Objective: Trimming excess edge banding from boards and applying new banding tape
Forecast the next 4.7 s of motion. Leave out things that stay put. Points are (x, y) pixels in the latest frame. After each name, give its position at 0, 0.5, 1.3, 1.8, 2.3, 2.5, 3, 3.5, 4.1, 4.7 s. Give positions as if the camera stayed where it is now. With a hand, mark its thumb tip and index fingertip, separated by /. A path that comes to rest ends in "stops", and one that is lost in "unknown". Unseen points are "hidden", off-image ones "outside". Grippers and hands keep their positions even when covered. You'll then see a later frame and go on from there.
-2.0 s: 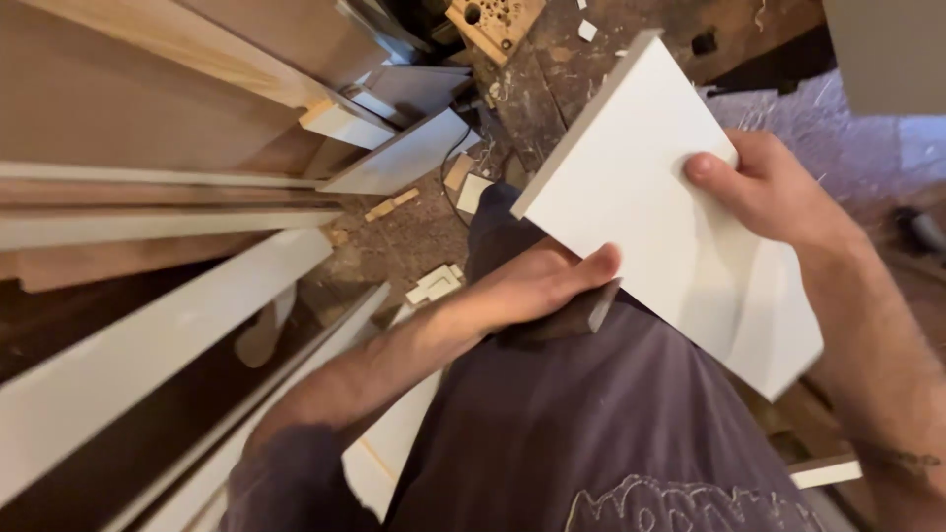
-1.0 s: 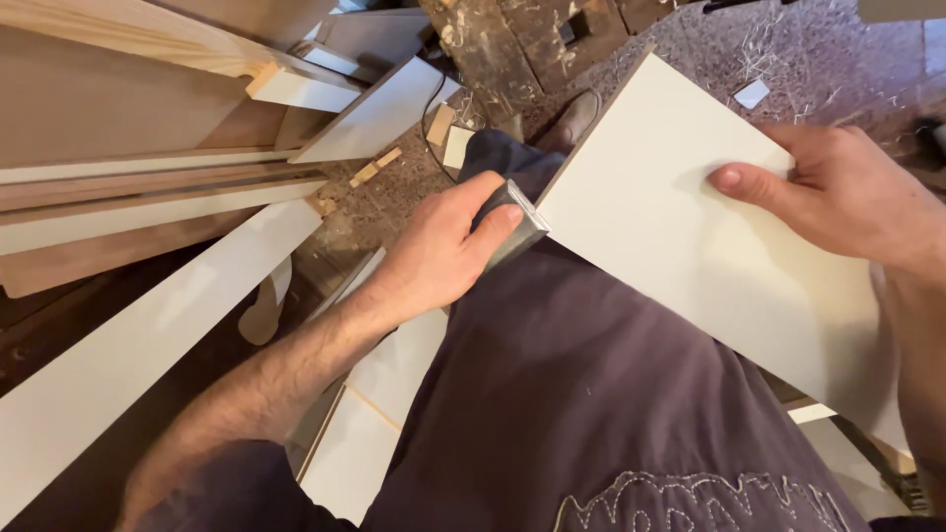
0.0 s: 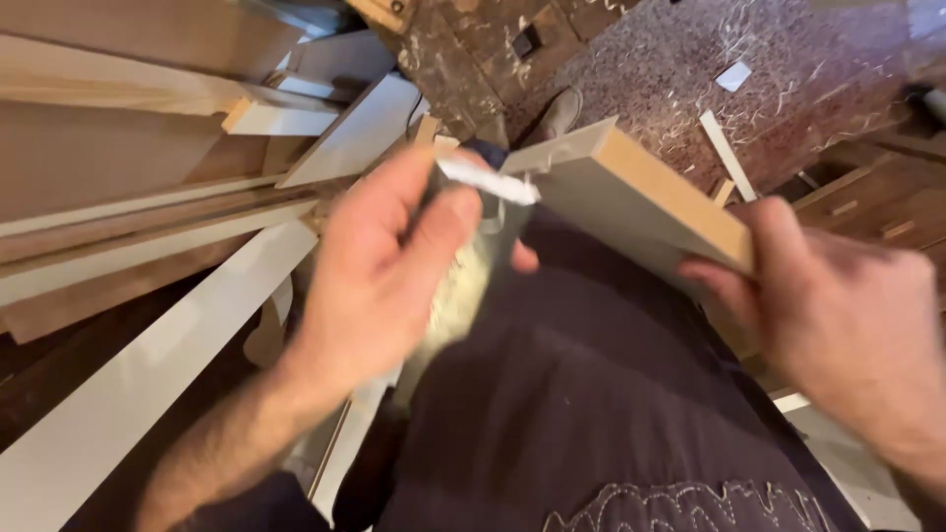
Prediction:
white edge-banded board: (650, 222) (642, 245) (602, 256) (600, 254) (584, 293) (608, 345) (661, 184) (664, 181) (674, 184) (664, 181)
wide chisel with wooden handle: (461, 281) (498, 297) (476, 306) (460, 356) (541, 395) (542, 401) (502, 375) (424, 306) (437, 285) (411, 265)
left hand: (473, 202)/(503, 190) (525, 229)/(546, 237) (510, 239)/(444, 275) (513, 323)/(472, 309) (578, 335)/(552, 327) (562, 340)/(540, 338) (534, 365)/(539, 324) (418, 247)/(388, 289) (421, 226)/(396, 269) (423, 206)/(373, 242)
right hand: (682, 271)/(764, 252) (638, 267)/(698, 250) (607, 299)/(650, 279) (608, 300)/(647, 295) (613, 381)/(630, 293) (623, 226)/(610, 194) (718, 167)/(764, 173) (742, 169)/(798, 166) (749, 175)/(809, 168) (726, 183)/(801, 161)

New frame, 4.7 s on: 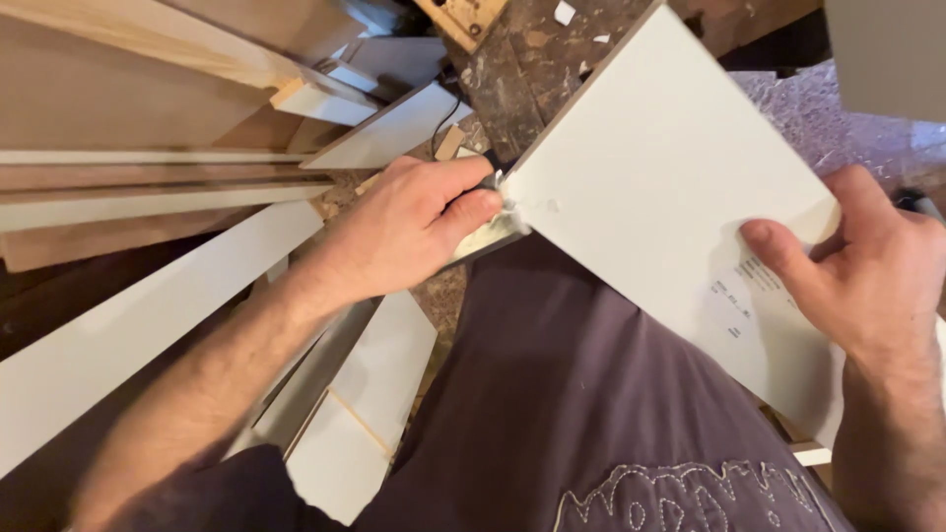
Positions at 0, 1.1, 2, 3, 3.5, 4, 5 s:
white edge-banded board: (695, 214) (737, 232) (670, 270) (672, 303) (665, 307) (672, 308) (823, 333)
wide chisel with wooden handle: (476, 239) (565, 212) (565, 234) (440, 276) (439, 311) (456, 309) (588, 128)
left hand: (498, 189)/(446, 213) (600, 134)/(586, 170) (591, 163)/(592, 191) (533, 231)/(454, 232) (530, 318)/(465, 313) (549, 283)/(484, 299) (619, 66)/(610, 83)
right hand: (751, 223)/(818, 217) (772, 309)/(839, 309) (683, 308)/(708, 280) (692, 344)/(676, 304) (699, 349)/(673, 321) (710, 357)/(681, 319) (809, 411)/(848, 389)

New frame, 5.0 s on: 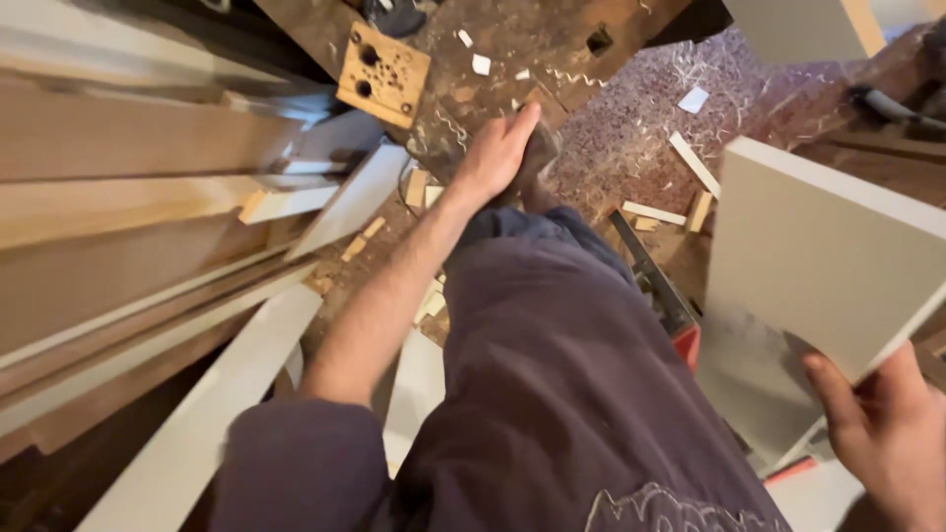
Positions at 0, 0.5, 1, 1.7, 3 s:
white edge-banded board: (806, 288) (757, 288) (755, 282) (816, 240) (842, 216)
wide chisel with wooden handle: (525, 166) (477, 128) (475, 252) (584, 132) (461, 92)
left hand: (532, 106)/(531, 118) (485, 74)/(483, 51) (492, 185)/(492, 198) (598, 64)/(565, 28) outside
right hand: (819, 369)/(848, 336) (763, 363)/(785, 325) (757, 350)/(775, 309) (838, 303)/(847, 271) (898, 273)/(910, 254)

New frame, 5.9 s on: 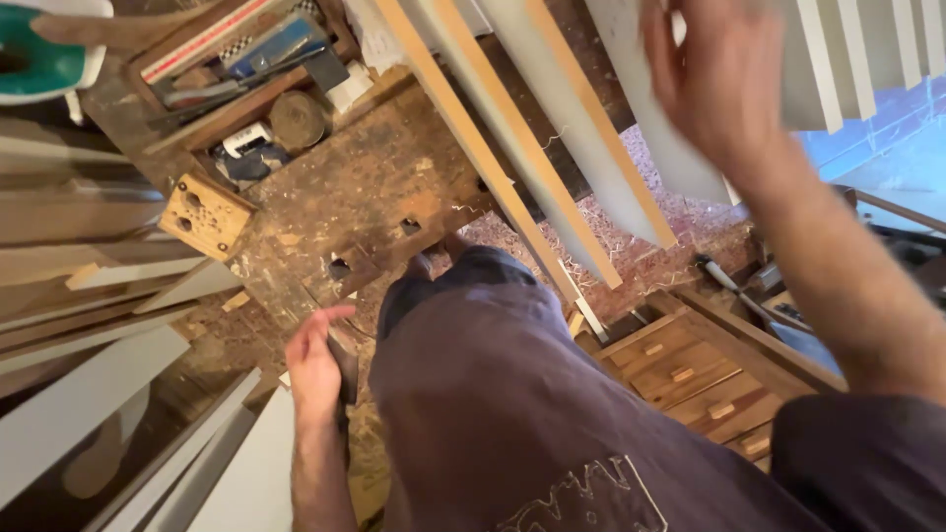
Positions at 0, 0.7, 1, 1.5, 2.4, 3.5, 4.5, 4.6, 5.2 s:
wide chisel with wooden handle: (344, 377) (412, 287) (447, 249) (469, 320) (807, 32) hidden hidden hidden hidden
white board with bare edge: (473, 145) (473, 145) (473, 145) (473, 145) (473, 145) (473, 145) (452, 124) (446, 122) (284, 307)
wooden block with drilled holes: (205, 216) (205, 216) (205, 216) (205, 216) (205, 216) (205, 216) (180, 166) (167, 172) (26, 133)
left hand: (316, 315)/(349, 311) (415, 233)/(428, 213) (459, 211)/(463, 207) (516, 295)/(520, 308) (450, 129)/(484, 115) (400, 183)/(399, 178) (194, 214)/(100, 159) (170, 226)/(83, 176) (59, 207)/outside

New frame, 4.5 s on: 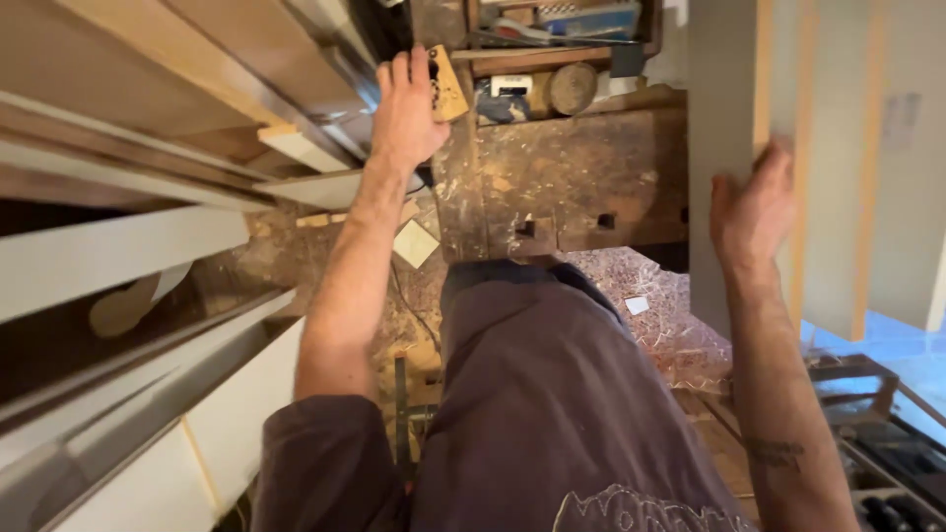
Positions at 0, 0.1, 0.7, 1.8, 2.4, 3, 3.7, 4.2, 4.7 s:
white board with bare edge: (727, 155) (727, 152) (519, 243) (523, 204) stops
wooden block with drilled holes: (440, 84) (438, 84) (473, 3) outside outside stops
roll of white edge banding: hidden hidden hidden outside outside outside hidden (639, 85) (698, 7)
left hand: (449, 129)/(418, 47) (435, 129)/(407, 54) (484, 71)/outside outside outside outside outside (585, 200)/(597, 124) (614, 70)/(665, 23)
right hand: (724, 179)/(775, 146) (727, 181)/(748, 170) (546, 269)/(513, 237) outside outside outside outside (689, 183)/(696, 106) (824, 26)/outside

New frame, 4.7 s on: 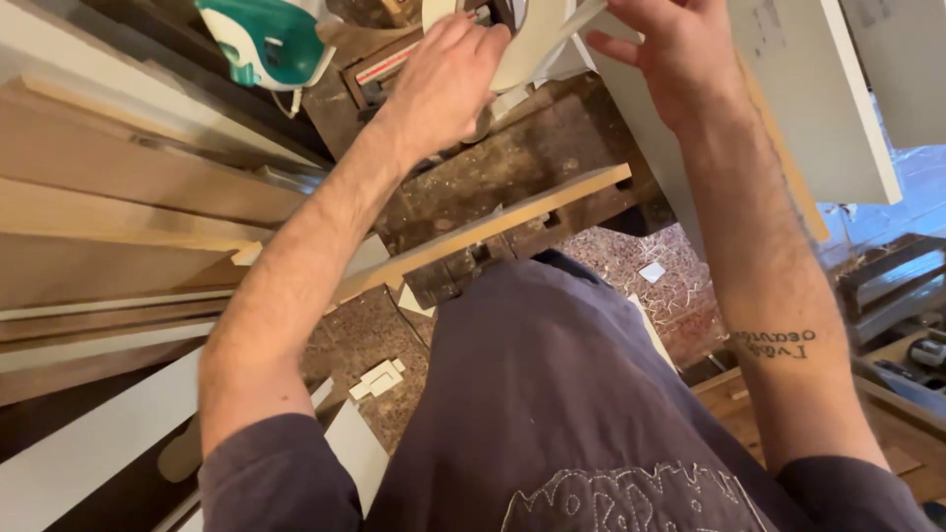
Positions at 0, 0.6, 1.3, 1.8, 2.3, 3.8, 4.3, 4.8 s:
white board with bare edge: (473, 232) (473, 232) (473, 232) (473, 232) (473, 232) (473, 232) (458, 230) (478, 271)
roll of white edge banding: (503, 27) (500, 11) (472, 8) (450, 44) (450, 44) (450, 44) (450, 44) hidden
strip of white edge banding: (579, 21) (632, 7) (572, 7) hidden hidden (652, 29) (592, 101) (540, 164)
left hand: (482, 95)/(502, 42) (500, 98)/(499, 59) (502, 93)/(495, 44) unknown
right hand: (604, 2)/outside (601, 28)/(621, 19) (536, 52)/(543, 39) unknown

